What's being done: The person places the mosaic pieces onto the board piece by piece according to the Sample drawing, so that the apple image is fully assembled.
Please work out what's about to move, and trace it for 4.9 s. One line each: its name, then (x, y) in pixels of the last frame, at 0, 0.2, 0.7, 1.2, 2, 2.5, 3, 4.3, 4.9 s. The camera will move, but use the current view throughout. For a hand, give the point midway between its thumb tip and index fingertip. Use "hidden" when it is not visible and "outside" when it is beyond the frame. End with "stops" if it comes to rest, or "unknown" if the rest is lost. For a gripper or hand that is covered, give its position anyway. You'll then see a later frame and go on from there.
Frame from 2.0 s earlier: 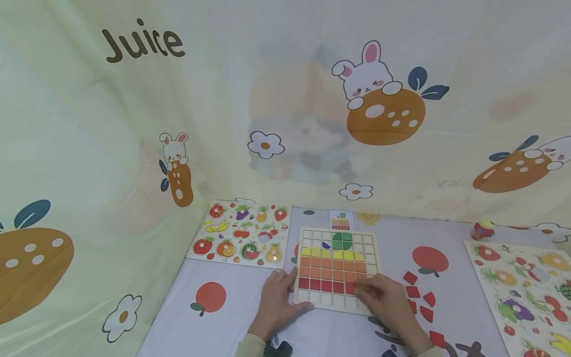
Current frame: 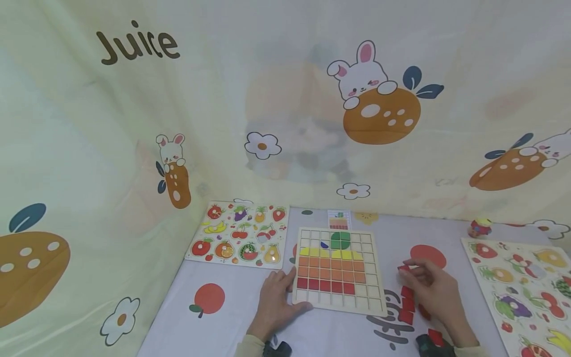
red square mosaic tile: (404, 269) (396, 265) (366, 278) (361, 286) stops
right hand: (407, 263) (402, 262) (374, 274) (368, 283) (366, 284) (411, 278) (410, 287) (428, 296) (426, 296)

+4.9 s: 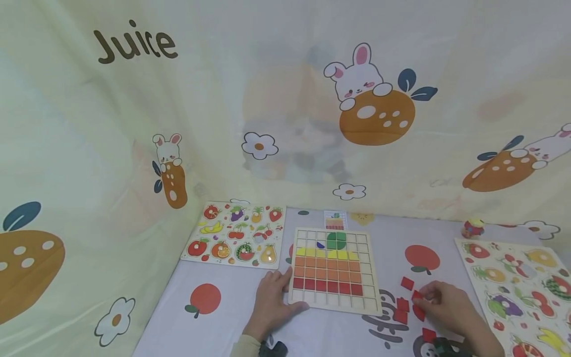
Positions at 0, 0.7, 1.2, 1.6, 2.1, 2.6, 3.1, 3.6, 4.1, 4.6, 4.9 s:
red quarter-circle mosaic tile: (418, 296) (407, 282) (404, 277) (395, 269) (354, 269) (315, 280) (302, 290) (300, 291) stops
right hand: (421, 295) (411, 278) (411, 266) (399, 265) (360, 266) (321, 278) (309, 289) (310, 289) (307, 291) stops

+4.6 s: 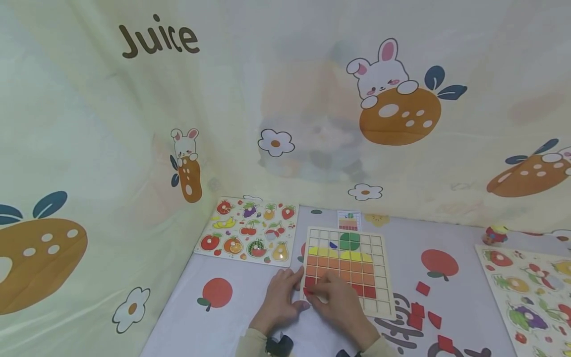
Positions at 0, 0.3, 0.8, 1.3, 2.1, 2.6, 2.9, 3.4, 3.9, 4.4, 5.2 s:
red square mosaic tile: (423, 289) (423, 289) (423, 289) (423, 289) (421, 288) (402, 273) (382, 271) (330, 290) (321, 296) stops
right hand: (315, 289) (316, 291) (346, 276) (433, 284) (431, 283) (408, 267) (388, 267) (339, 288) (329, 294) (328, 295) (353, 284)

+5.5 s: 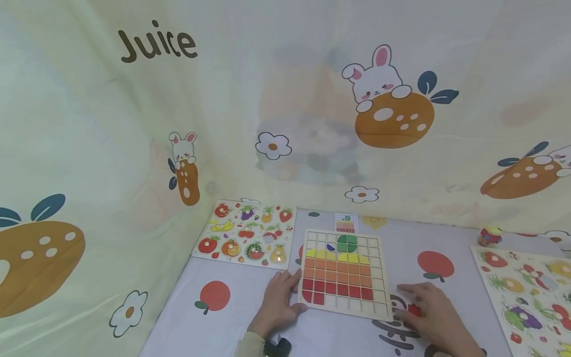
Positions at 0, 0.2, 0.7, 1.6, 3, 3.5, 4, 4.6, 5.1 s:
red square mosaic tile: (412, 323) (412, 323) (407, 311) (410, 315) (347, 288) (333, 297) stops
right hand: (398, 296) (407, 309) (407, 308) (411, 311) (353, 283) (338, 296) (340, 296) (339, 297) (402, 290)

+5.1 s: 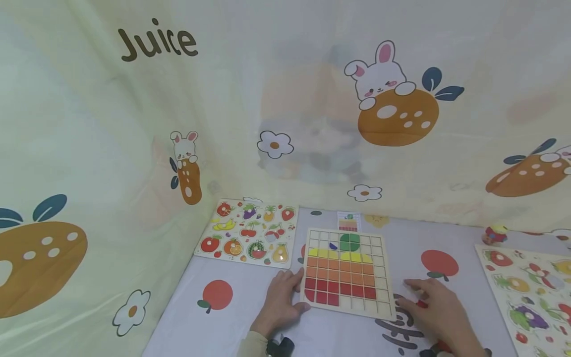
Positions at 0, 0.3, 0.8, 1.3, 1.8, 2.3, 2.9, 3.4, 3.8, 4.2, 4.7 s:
red square mosaic tile: (422, 304) (423, 307) (413, 295) (403, 284) (360, 290) (346, 299) stops
right hand: (405, 289) (422, 300) (426, 286) (405, 277) (367, 284) (354, 296) (355, 295) (359, 294) (422, 304) unknown

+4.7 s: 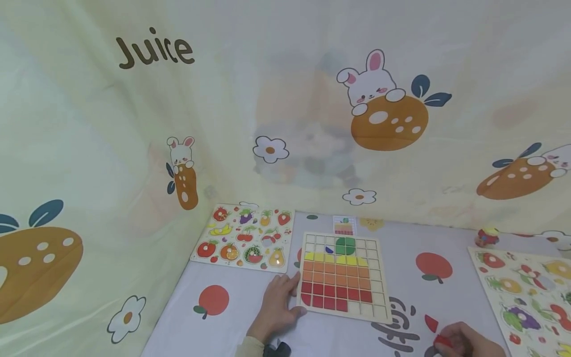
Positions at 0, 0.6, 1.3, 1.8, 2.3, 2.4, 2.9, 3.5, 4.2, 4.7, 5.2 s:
red square mosaic tile: (443, 342) (422, 302) (367, 295) (356, 307) stops
red quarter-circle mosaic tile: (431, 323) (431, 323) (431, 323) (431, 323) (431, 323) (431, 323) (430, 321) (428, 319) (421, 318) (417, 306) (401, 292)
right hand: (439, 337) (425, 295) (374, 292) (360, 303) (361, 301) (360, 300) (387, 296) (425, 314) (425, 316) (425, 301) (408, 287)

